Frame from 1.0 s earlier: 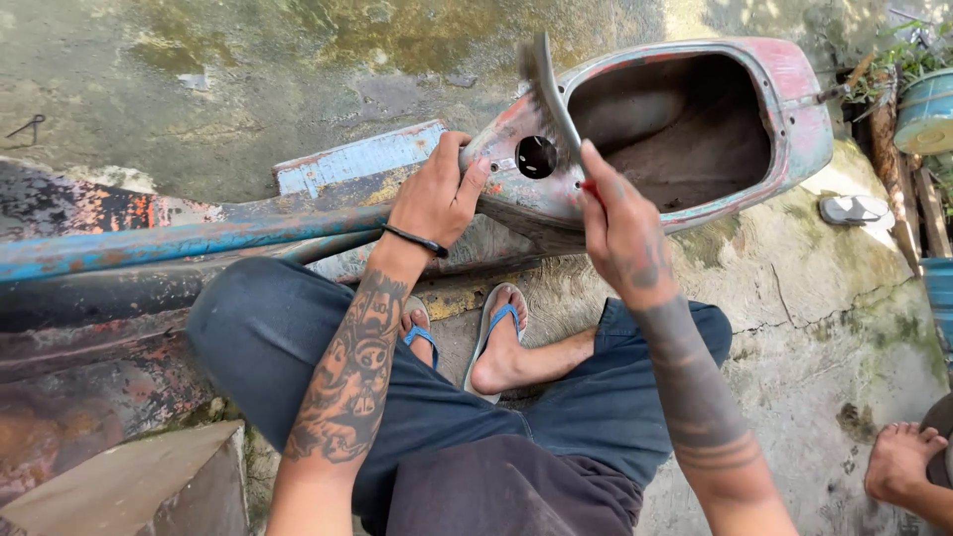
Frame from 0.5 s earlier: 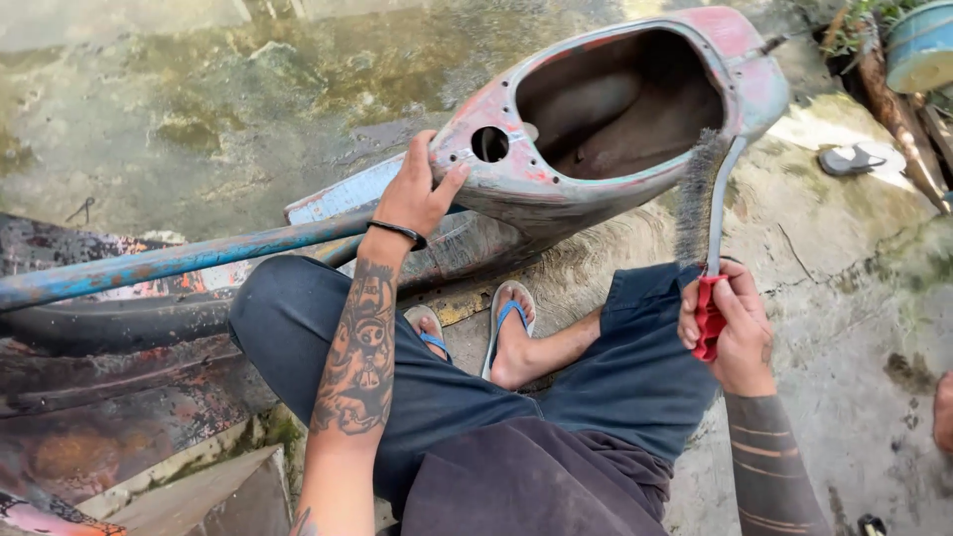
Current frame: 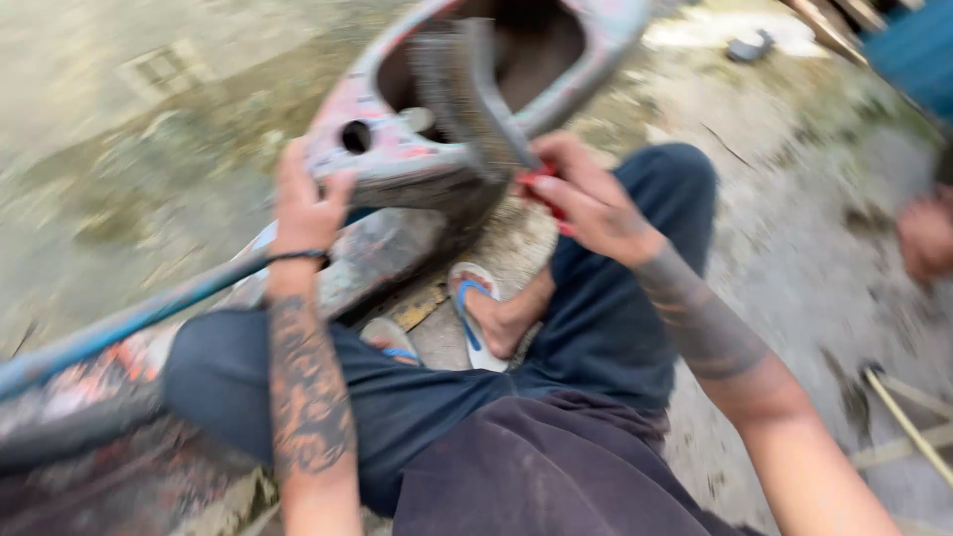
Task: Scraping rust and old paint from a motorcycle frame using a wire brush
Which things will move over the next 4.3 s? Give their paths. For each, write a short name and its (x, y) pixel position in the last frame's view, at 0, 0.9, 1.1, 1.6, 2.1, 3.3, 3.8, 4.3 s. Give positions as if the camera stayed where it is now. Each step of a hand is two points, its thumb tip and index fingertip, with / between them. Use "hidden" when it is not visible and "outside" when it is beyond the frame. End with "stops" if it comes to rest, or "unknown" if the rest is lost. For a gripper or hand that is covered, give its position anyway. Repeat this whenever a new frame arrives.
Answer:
red-handled wire brush: (506, 131) (426, 108) (419, 110) (429, 103) (425, 126) (418, 139) (436, 104) (428, 146)
left hand: (348, 172)/(300, 140) (330, 176)/(296, 153) (334, 182)/(294, 154) (336, 192)/(296, 159) (345, 195)/(295, 157) (344, 206)/(298, 173) (343, 220)/(301, 182) (308, 247)/(283, 238)
right hand: (538, 195)/(522, 170) (394, 101)/(430, 95) (398, 86)/(437, 81) (399, 76)/(444, 74) (399, 100)/(436, 98) (393, 99)/(427, 114) (418, 56)/(449, 80) (399, 110)/(438, 123)

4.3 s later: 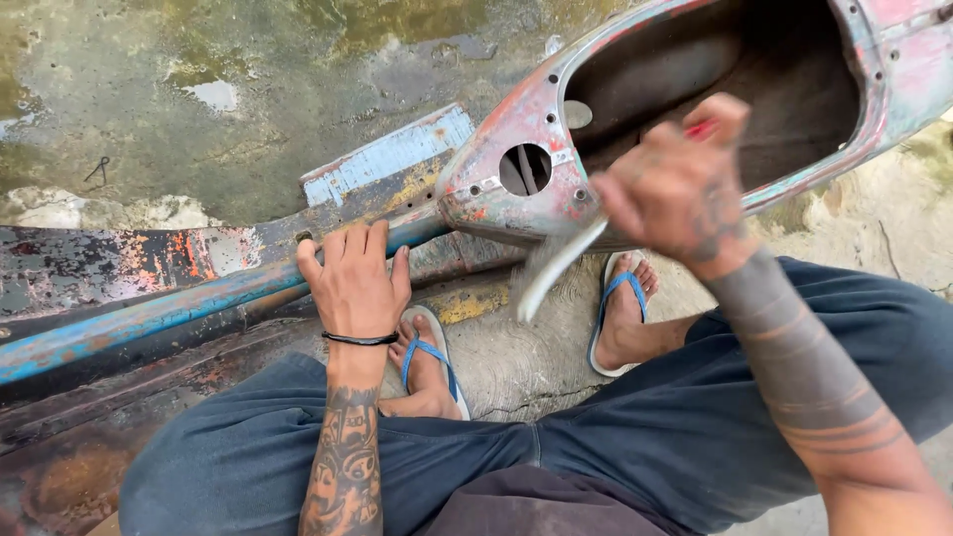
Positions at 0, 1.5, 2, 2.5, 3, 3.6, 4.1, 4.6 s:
red-handled wire brush: (600, 223) (654, 169) (607, 240) (672, 156) (601, 233) (609, 223) (650, 166) (745, 56)
right hand: (589, 169)/(624, 195) (645, 111)/(685, 152) (590, 193)/(643, 215) (663, 108)/(697, 145) (578, 191)/(624, 206) (584, 185)/(623, 188) (629, 119)/(667, 135) (795, 23)/(798, 88)

